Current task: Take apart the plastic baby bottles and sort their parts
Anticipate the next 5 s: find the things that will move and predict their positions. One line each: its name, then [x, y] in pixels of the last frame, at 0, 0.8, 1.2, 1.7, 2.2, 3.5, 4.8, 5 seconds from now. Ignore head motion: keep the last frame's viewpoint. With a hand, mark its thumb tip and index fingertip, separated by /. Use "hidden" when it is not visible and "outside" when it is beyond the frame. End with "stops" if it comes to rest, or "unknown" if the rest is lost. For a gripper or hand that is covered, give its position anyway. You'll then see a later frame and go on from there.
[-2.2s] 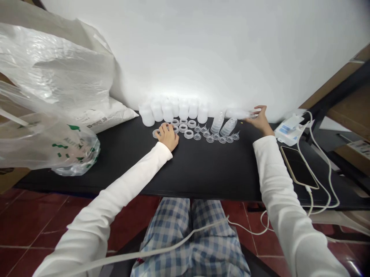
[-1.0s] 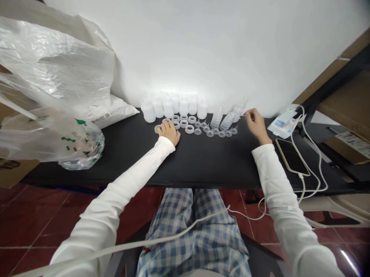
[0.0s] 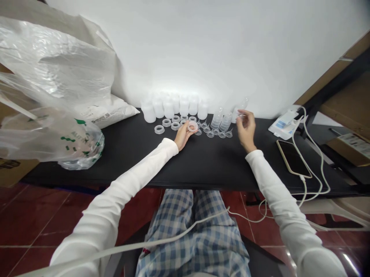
clear silicone nipple: [239, 116] [201, 128] [198, 128] stops
left hand: [189, 119]/[194, 124] [195, 123]/[201, 124] [200, 132]/[199, 124] stops
right hand: [236, 118]/[236, 112] [196, 129]/[200, 124] [201, 125]/[201, 123] [196, 131]/[197, 127] [196, 129]/[198, 129] stops

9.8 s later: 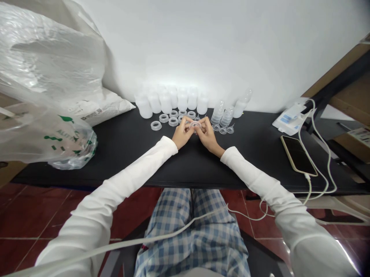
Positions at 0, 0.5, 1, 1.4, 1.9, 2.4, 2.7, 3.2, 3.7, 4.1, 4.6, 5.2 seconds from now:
left hand: [199, 125]/[192, 125] [198, 126]/[192, 124] [197, 124]/[192, 125] [198, 125]/[192, 126] [198, 125]/[192, 126] [198, 125]/[193, 127] [199, 127]/[193, 125] [199, 129]/[193, 125] [198, 128]/[190, 122] [192, 123]/[195, 119] [196, 125]/[196, 118] [151, 111]/[131, 101]
right hand: [194, 125]/[199, 127] [195, 125]/[197, 124] [195, 125]/[197, 127] [194, 124]/[198, 128] [194, 125]/[198, 127] [194, 126]/[199, 128] [195, 124]/[199, 126] [194, 124]/[201, 128] [197, 122]/[195, 122] [197, 123]/[201, 122] [198, 121]/[202, 123] [202, 119]/[203, 123]

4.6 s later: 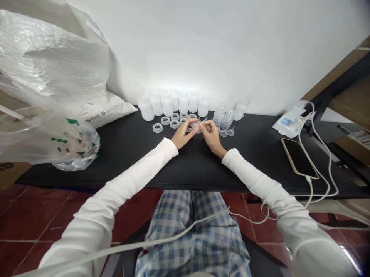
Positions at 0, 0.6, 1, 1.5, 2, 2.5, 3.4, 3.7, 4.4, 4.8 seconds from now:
frosted white bottle body: [146, 109] [145, 106] [144, 103] [184, 122] [183, 126] [182, 128] [182, 128] stops
left hand: [197, 128]/[197, 120] [153, 114]/[133, 104] [153, 110]/[139, 101] [181, 128]/[184, 115] [182, 133]/[185, 120] [182, 135]/[184, 122] [184, 135]/[185, 122] stops
right hand: [199, 123]/[203, 126] [203, 121]/[204, 125] [201, 123]/[200, 123] [203, 122]/[203, 120] [199, 127]/[201, 123] [198, 128]/[200, 124] [195, 132]/[196, 125] [195, 135]/[197, 128] [199, 131]/[196, 122] [197, 132]/[196, 123]

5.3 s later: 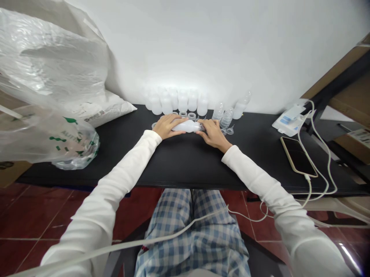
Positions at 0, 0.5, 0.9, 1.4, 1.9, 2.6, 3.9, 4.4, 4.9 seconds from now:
translucent screw ring: [197, 127] [199, 127] [199, 128] [200, 127] [200, 128] [200, 127] [196, 124] [194, 131] [201, 135]
frosted white bottle body: [184, 126] [187, 126] [186, 128] [189, 125] [189, 126] [186, 128] [183, 124] [181, 132] [191, 134]
clear dome bottle cap: [229, 112] [229, 112] [229, 112] [229, 112] [229, 112] [232, 111] [206, 125] [203, 131] [206, 134]
left hand: [185, 132]/[186, 119] [184, 131]/[188, 119] [186, 134]/[188, 120] [186, 130]/[189, 119] [185, 130]/[189, 121] [187, 135]/[186, 122] [184, 131]/[185, 117] [184, 121]/[187, 128] [189, 128]/[192, 127]
right hand: [196, 131]/[196, 123] [198, 128]/[197, 125] [196, 130]/[198, 127] [198, 126]/[201, 129] [198, 126]/[202, 131] [229, 107]/[235, 99] [200, 130]/[204, 121] [197, 133]/[199, 129] [204, 120]/[204, 131]

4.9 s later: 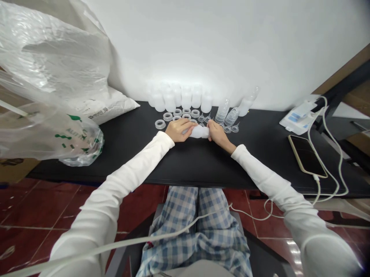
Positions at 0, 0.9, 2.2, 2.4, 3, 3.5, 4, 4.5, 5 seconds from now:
translucent screw ring: [205, 132] [208, 131] [258, 108] stops
frosted white bottle body: [195, 132] [197, 131] [253, 117] [252, 117] [253, 113] stops
clear dome bottle cap: [210, 132] [212, 130] [265, 100] stops
translucent screw ring: [160, 124] [160, 124] [160, 124] [160, 124] [163, 121] [165, 120] [193, 122] [194, 123] [199, 126]
clear silicone nipple: [235, 129] [235, 129] [235, 129] [235, 129] [235, 129] [235, 128] [229, 116] [203, 127] [202, 125]
left hand: [193, 126]/[196, 125] [191, 123]/[194, 122] [156, 111]/[148, 102] [158, 113]/[152, 107] [169, 121]/[168, 116] [172, 125]/[169, 118] [187, 113]/[192, 117] [195, 118]/[193, 121] [200, 121]/[202, 124]
right hand: [208, 117]/[208, 129] [210, 118]/[209, 125] [250, 106]/[261, 103] [248, 107]/[261, 103] [240, 123]/[242, 126] [233, 129]/[237, 126] [227, 118]/[232, 112] [202, 130]/[206, 124] [202, 127]/[204, 125]

